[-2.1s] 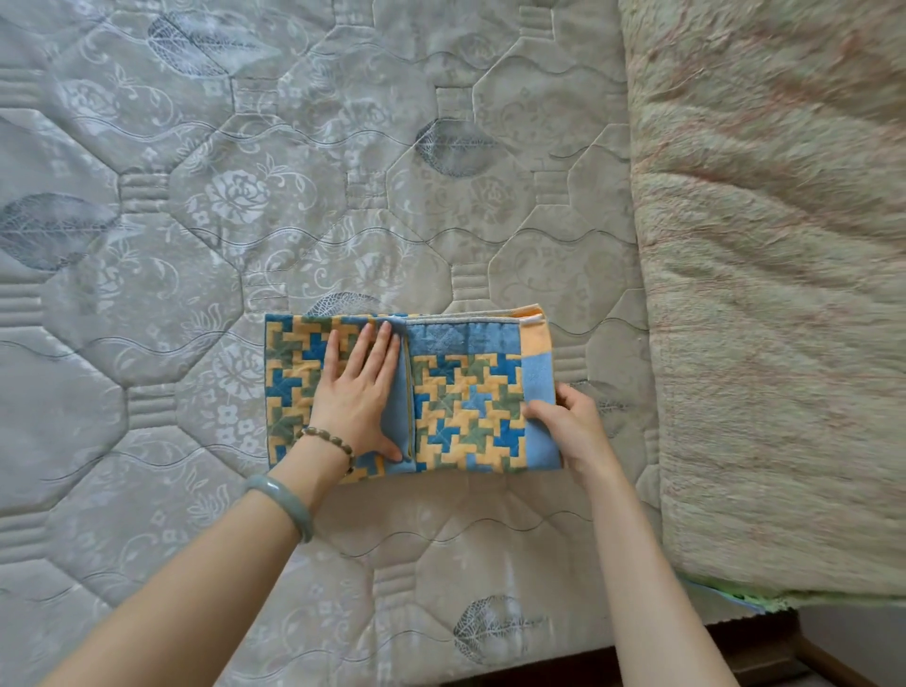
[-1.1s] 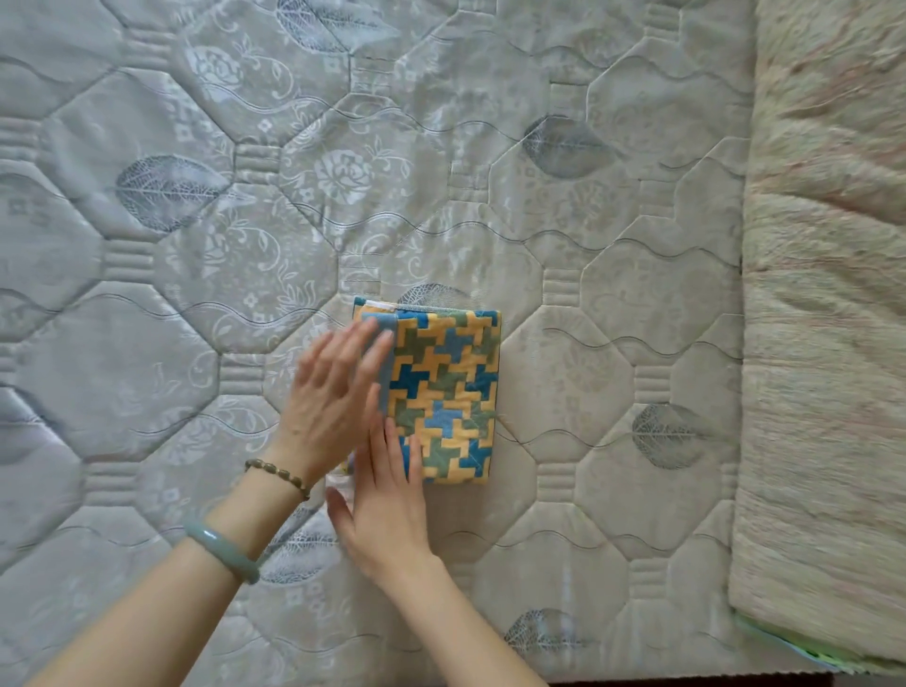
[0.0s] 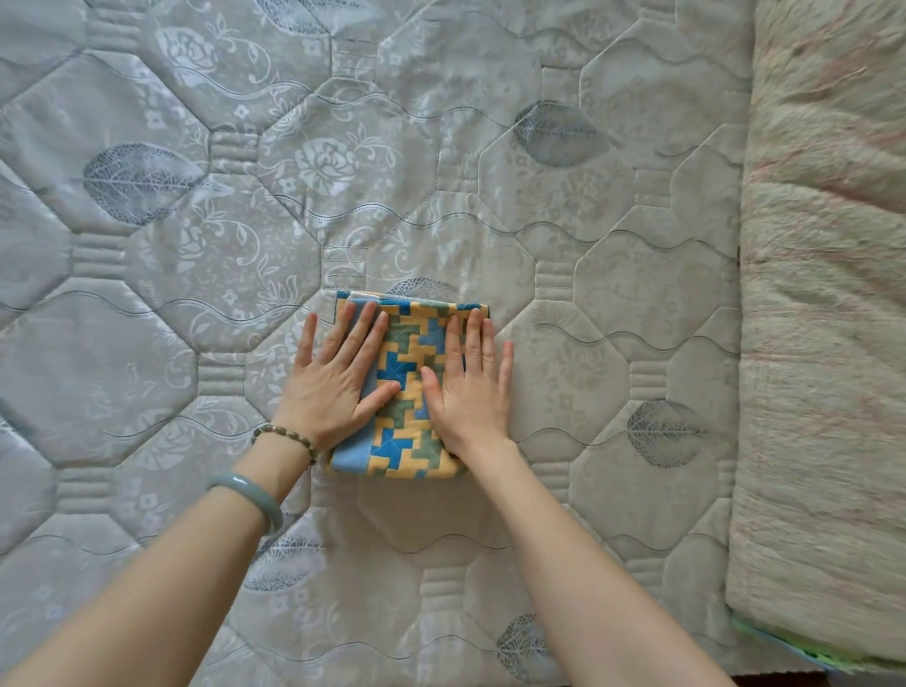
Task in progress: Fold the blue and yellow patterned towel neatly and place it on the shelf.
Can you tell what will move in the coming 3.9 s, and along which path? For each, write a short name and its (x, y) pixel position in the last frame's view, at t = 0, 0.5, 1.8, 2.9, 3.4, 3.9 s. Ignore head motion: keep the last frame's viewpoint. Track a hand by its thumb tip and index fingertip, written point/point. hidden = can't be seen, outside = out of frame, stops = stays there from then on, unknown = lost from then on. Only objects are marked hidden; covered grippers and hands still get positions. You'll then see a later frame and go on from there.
left hand: (396, 378)/(378, 315) (351, 384)/(353, 395) unknown
right hand: (426, 366)/(459, 316) (452, 384)/(458, 386) unknown

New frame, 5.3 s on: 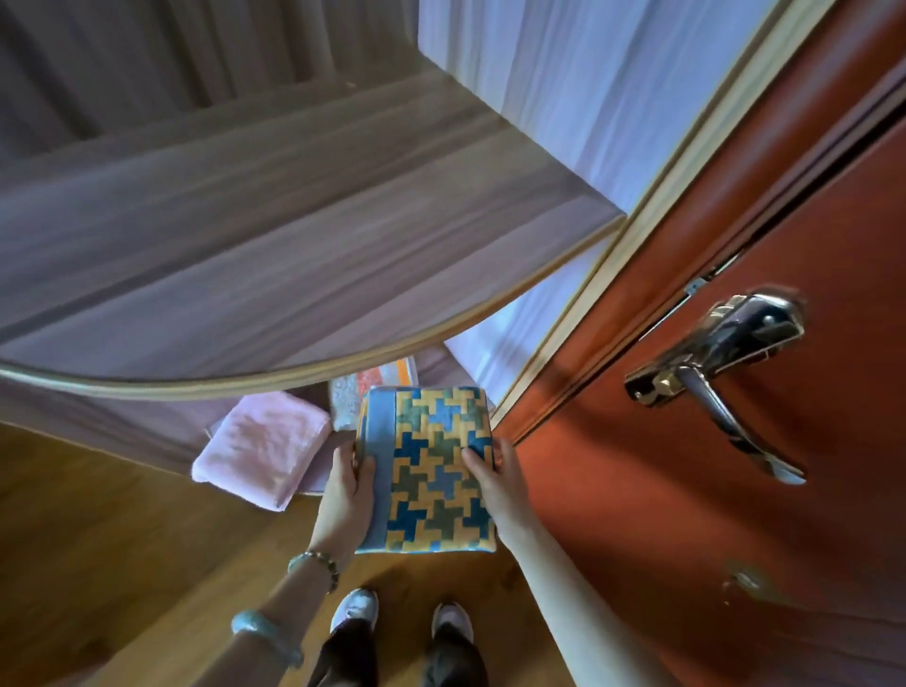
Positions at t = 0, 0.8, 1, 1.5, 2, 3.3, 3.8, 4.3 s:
blue and yellow patterned towel: (425, 469) (397, 496) (390, 486) (384, 426) (372, 383) (391, 419) stops
folded pink towel: (263, 448) (263, 448) (263, 448) (263, 448) (263, 448) (263, 448) (263, 477) (309, 427)
left hand: (368, 456)/(369, 451) (349, 494)/(348, 490) (346, 482)/(346, 480) (339, 415)/(339, 413) (332, 375)/(326, 375) (222, 459)/(199, 441) unknown
right hand: (460, 450)/(470, 444) (424, 469)/(431, 460) (417, 458)/(424, 456) (415, 402)/(418, 395) (398, 362)/(404, 364) unknown

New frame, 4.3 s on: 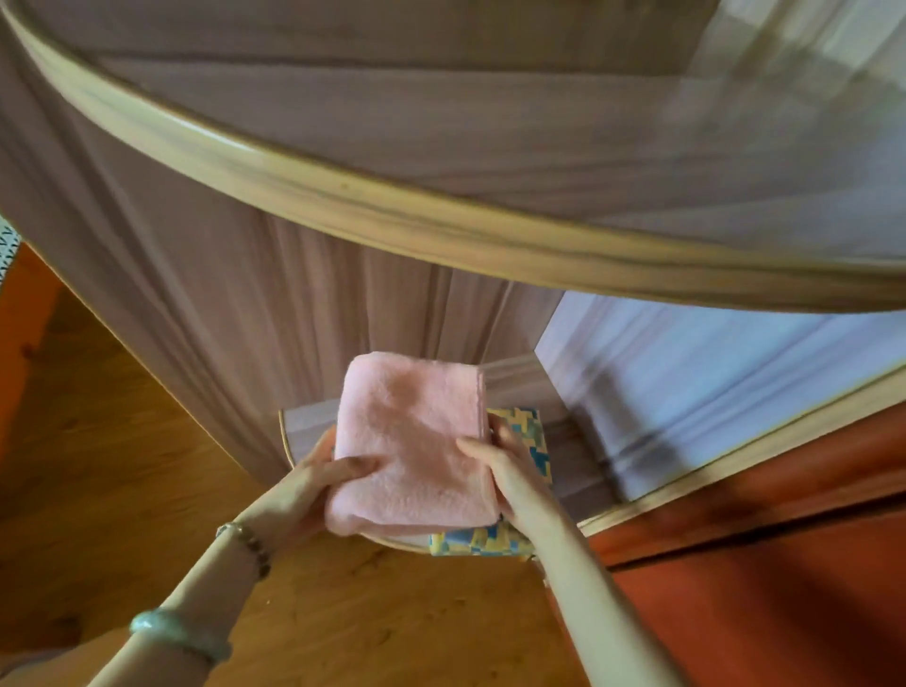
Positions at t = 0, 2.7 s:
folded pink towel: (413, 443) (558, 391)
left hand: (388, 462)/(386, 425) (520, 453)/(531, 406)
right hand: (458, 446)/(458, 422) (545, 432)/(547, 405)

